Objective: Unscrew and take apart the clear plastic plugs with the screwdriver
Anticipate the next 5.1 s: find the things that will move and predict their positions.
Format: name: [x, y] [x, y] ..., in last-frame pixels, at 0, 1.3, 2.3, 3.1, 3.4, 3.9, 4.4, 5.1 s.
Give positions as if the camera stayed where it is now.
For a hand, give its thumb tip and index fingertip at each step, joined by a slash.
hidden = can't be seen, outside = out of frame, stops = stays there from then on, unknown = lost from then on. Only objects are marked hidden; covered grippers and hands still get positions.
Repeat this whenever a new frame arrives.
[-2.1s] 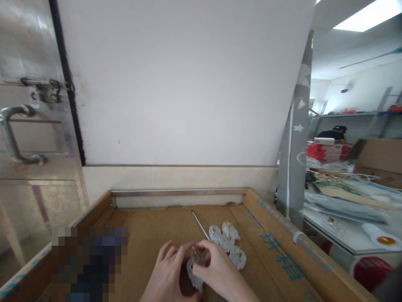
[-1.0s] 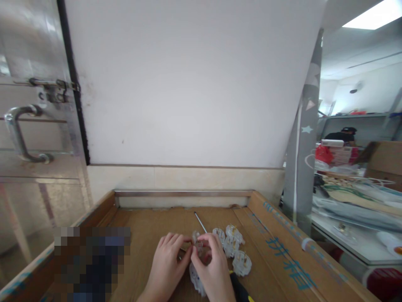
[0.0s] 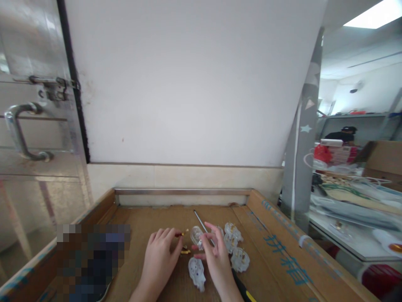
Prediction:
small brass plug pin: [185, 232] [186, 245] hidden [188, 239] [189, 238] [191, 239] hidden hidden
left hand: [178, 239]/[182, 238] [179, 245]/[183, 247] [185, 240]/[186, 241] [187, 240]/[189, 242] [186, 241]/[189, 241] [187, 242]/[189, 242] [189, 241]/[191, 242] [182, 251]/[187, 244]
right hand: [205, 232]/[206, 225] [203, 247]/[200, 234] [202, 238]/[203, 247] [195, 238]/[194, 236] [196, 238]/[195, 235] [196, 240]/[195, 236] [196, 239]/[195, 234] [202, 233]/[202, 231]

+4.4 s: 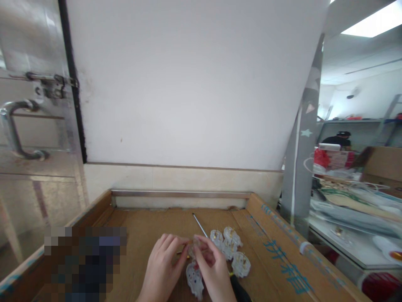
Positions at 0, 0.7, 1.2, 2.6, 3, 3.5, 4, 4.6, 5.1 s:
clear plastic plug half: [194, 249] [199, 246] [198, 250] [196, 246] [195, 250] [200, 245] [199, 240] [198, 240] [195, 242]
left hand: [186, 246]/[189, 247] [179, 256]/[185, 249] [178, 252]/[187, 254] [190, 249]/[189, 253] [193, 252]/[194, 254] [181, 257]/[189, 249] [181, 256]/[187, 259] [183, 246]/[186, 242] [187, 246]/[187, 247]
right hand: [194, 245]/[193, 239] [200, 239]/[200, 235] [199, 241]/[200, 238] [197, 246]/[200, 237] [198, 245]/[199, 239] [201, 241]/[204, 233] [198, 245]/[204, 230] [197, 248]/[203, 230] [192, 253]/[195, 231]

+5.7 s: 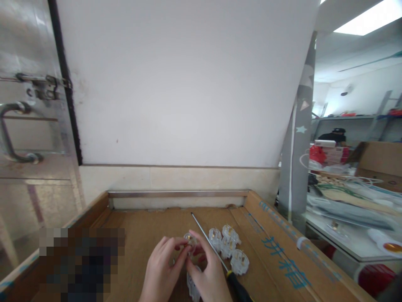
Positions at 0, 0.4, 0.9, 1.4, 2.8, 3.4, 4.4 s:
clear plastic plug half: [190, 242] [189, 242] [191, 241] [194, 240] [199, 247] [199, 247] [191, 245]
whitish plastic plug half: [192, 284] [192, 284] [192, 284] [192, 284] [192, 284] [185, 254] [183, 247]
left hand: [187, 248]/[187, 245] [190, 251]/[192, 249] [182, 245]/[179, 229] [185, 244]/[187, 241] [194, 259]/[191, 243] [191, 276]/[187, 246] [188, 261]/[186, 235]
right hand: [189, 257]/[189, 233] [189, 255]/[188, 233] [189, 250]/[191, 230] [191, 249]/[193, 230] [201, 240]/[197, 240] [201, 238]/[200, 242] [192, 246]/[192, 234]

